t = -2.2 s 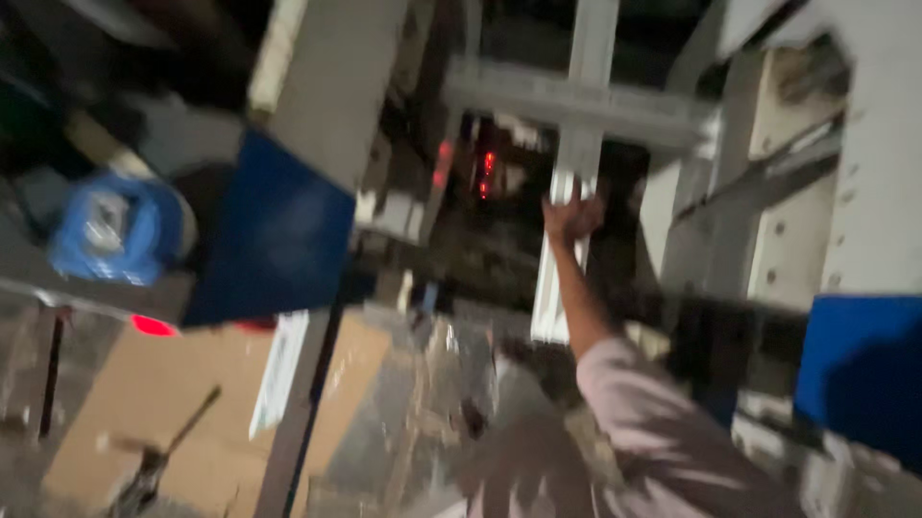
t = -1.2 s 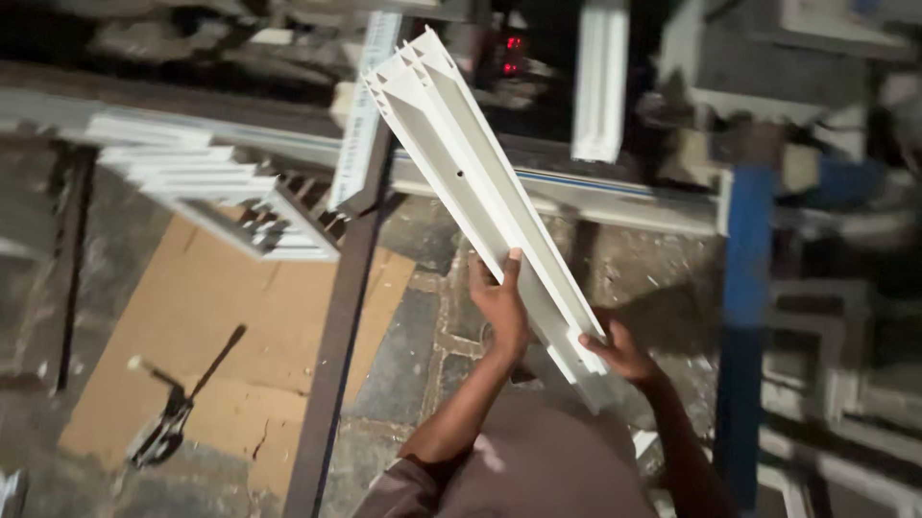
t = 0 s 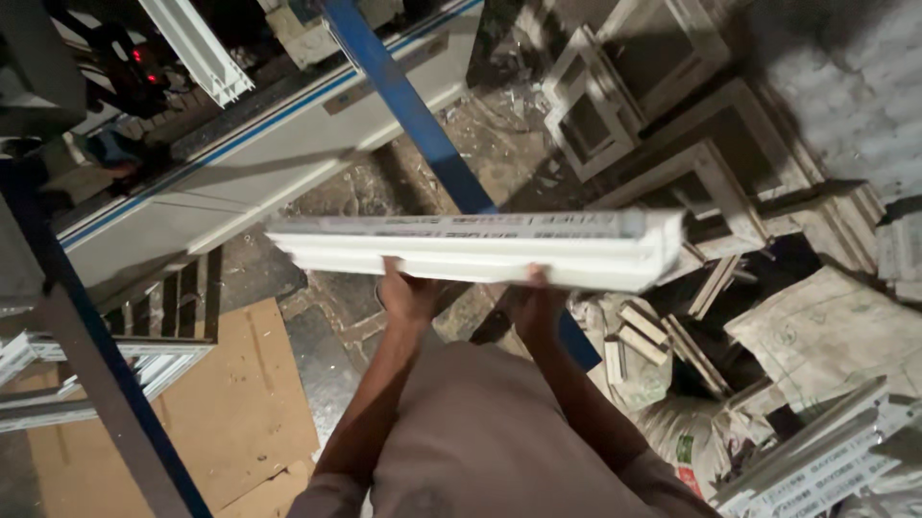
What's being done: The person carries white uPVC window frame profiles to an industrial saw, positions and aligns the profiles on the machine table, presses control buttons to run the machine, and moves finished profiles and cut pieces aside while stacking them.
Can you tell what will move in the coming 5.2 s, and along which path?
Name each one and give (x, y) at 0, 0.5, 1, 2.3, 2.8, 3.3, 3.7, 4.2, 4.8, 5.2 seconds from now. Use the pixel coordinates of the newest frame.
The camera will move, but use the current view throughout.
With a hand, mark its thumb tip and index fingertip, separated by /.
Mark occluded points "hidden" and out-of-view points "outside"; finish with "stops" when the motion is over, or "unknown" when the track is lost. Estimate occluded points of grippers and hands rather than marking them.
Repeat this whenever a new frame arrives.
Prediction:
white mitred uPVC profile with printed film: (475, 250) (464, 170) (370, 92) (450, 136) (441, 133) (454, 149) (475, 169) (470, 172) (379, 78) (379, 78)
left hand: (386, 251)/(411, 238) (418, 172)/(368, 94) outside (379, 59)/(375, 56) (369, 41)/(372, 51) (370, 49)/(369, 60) (373, 64)/(374, 57) (345, 33)/(344, 27) (317, 52)/(315, 51) (337, 83)/(340, 99)
right hand: (537, 264)/(539, 246) (494, 134)/(483, 123) (440, 25)/(431, 29) unknown

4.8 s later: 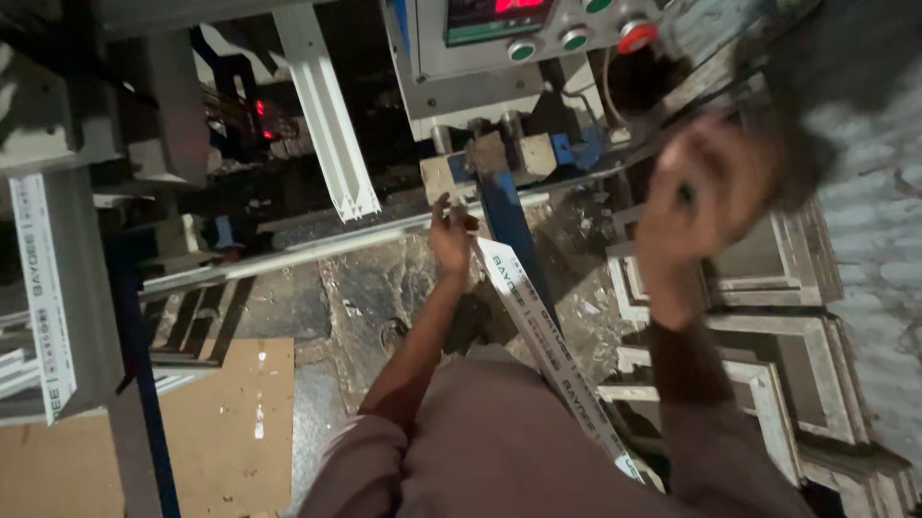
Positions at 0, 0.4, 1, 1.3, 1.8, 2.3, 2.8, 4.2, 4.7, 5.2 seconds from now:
white mitred uPVC profile with printed film: (555, 357) (555, 357) (560, 389) (567, 377) (538, 282) (502, 162) (514, 151) (524, 179) (542, 175) (524, 177)
left hand: (456, 205)/(450, 194) (462, 233)/(452, 234) (497, 287)/(491, 263) (504, 292)/(507, 262) (481, 209)/(504, 207) (534, 172)/(482, 134) (522, 116)/(497, 95) (524, 119)/(477, 77) (521, 107)/(486, 70) (510, 110)/(476, 82)
right hand: (675, 156)/(673, 151) outside (601, 441)/(608, 418) (618, 474)/(624, 461) (608, 424)/(626, 386) (515, 260)/(555, 227) (506, 247)/(539, 213) (527, 296)/(544, 267) (525, 275)/(537, 249) (514, 289)/(521, 263)

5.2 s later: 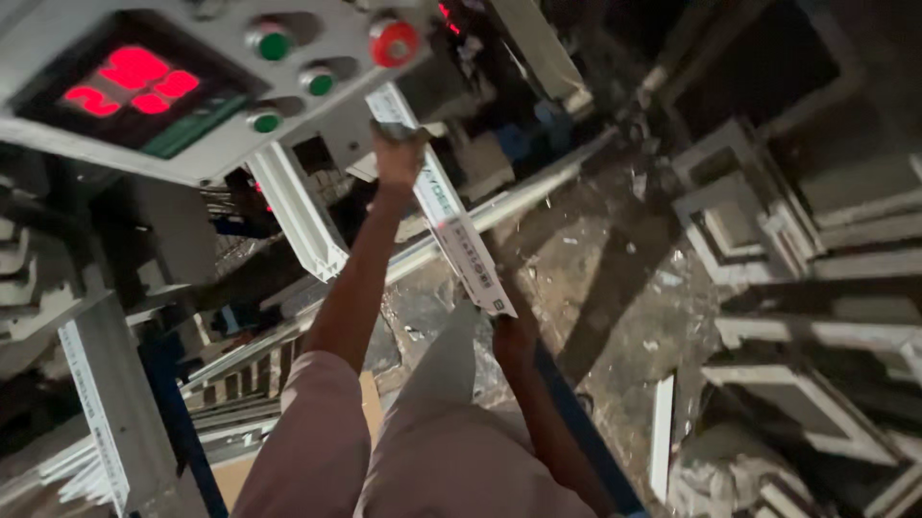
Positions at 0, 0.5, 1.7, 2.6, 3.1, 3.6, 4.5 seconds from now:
white mitred uPVC profile with printed film: (439, 201) (440, 189) (464, 147) (426, 214) (431, 231) (431, 228) (434, 213)
left hand: (431, 120)/(390, 103) (353, 119)/(289, 52) (444, 140)/(385, 99) (449, 217)/(404, 191) (441, 205)/(386, 180) (414, 190)/(364, 160) (284, 121)/(276, 101)
right hand: (506, 307)/(504, 278) (511, 300)/(507, 268) (538, 252)/(548, 267) (486, 322)/(485, 292) (484, 319)/(483, 288) (468, 310)/(479, 280) (472, 297)/(485, 273)

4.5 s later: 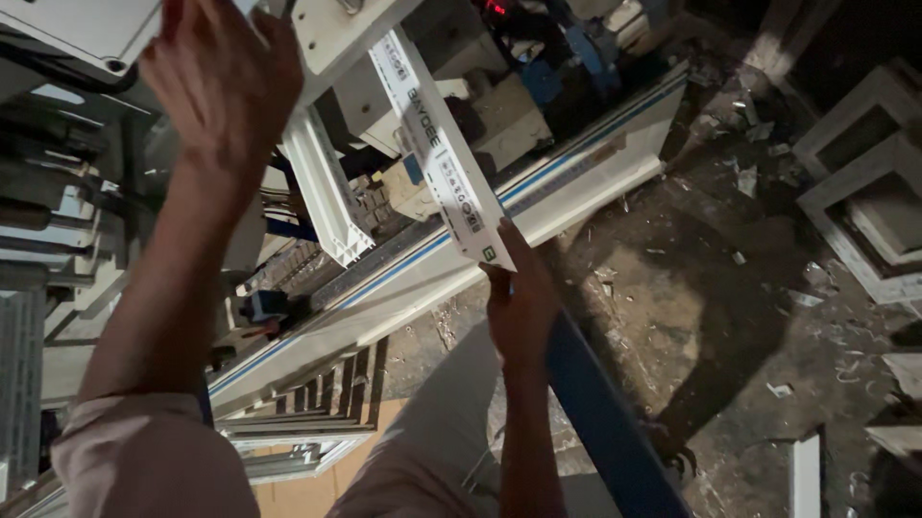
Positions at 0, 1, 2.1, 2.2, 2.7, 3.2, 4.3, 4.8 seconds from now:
white mitred uPVC profile with printed film: (436, 151) (418, 169) (436, 180) (435, 183) (446, 176) (437, 140) (440, 153) (438, 153)
left hand: (242, 19)/outside (418, 126)/(366, 83) (432, 117)/(397, 75) (427, 116)/(391, 75) (434, 111)/(389, 74) (300, 30)/outside (489, 187)/(423, 125) (490, 184)/(419, 123)
right hand: (491, 264)/(503, 227) (472, 295)/(476, 252) (498, 303)/(495, 255) (499, 310)/(495, 255) (502, 279)/(502, 237) (519, 252)/(521, 217) (503, 269)/(503, 228) (494, 269)/(503, 230)

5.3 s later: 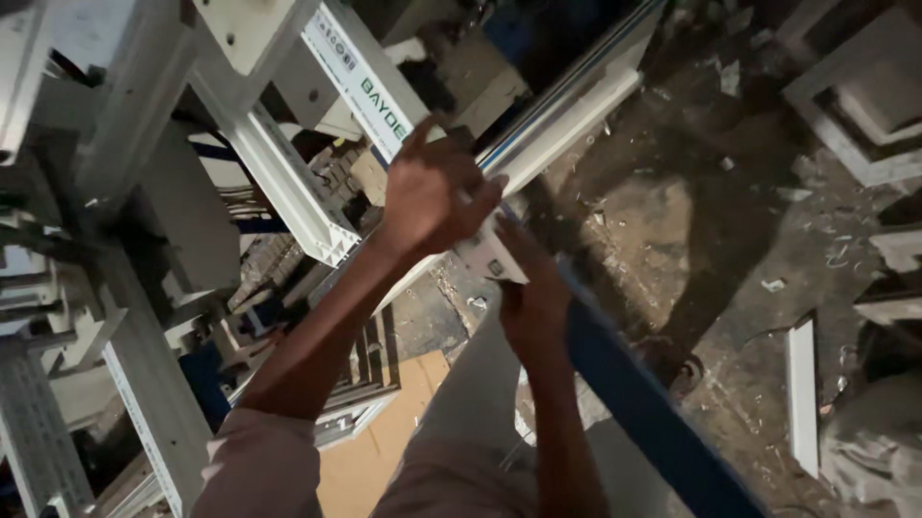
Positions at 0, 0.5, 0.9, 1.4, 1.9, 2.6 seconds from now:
white mitred uPVC profile with printed film: (411, 144) (411, 144) (415, 157) (409, 131) (390, 125) (390, 125)
left hand: (500, 176)/(480, 193) (495, 196)/(480, 200) (489, 225)/(484, 225) (504, 207)/(495, 188) (476, 402)/(475, 402) (327, 397)/(325, 390)
right hand: (504, 268)/(498, 230) (498, 271)/(502, 235) (507, 287)/(498, 245) (535, 258)/(532, 216) (321, 265)/(297, 199) (55, 89)/outside

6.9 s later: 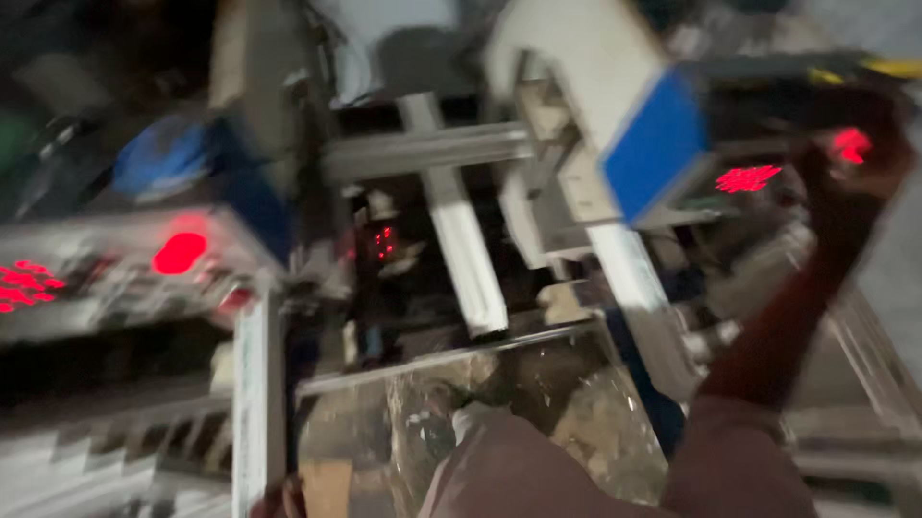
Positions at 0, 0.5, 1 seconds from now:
left hand: (300, 450)/(295, 441) (375, 403)/(369, 396) (382, 481)/(372, 469)

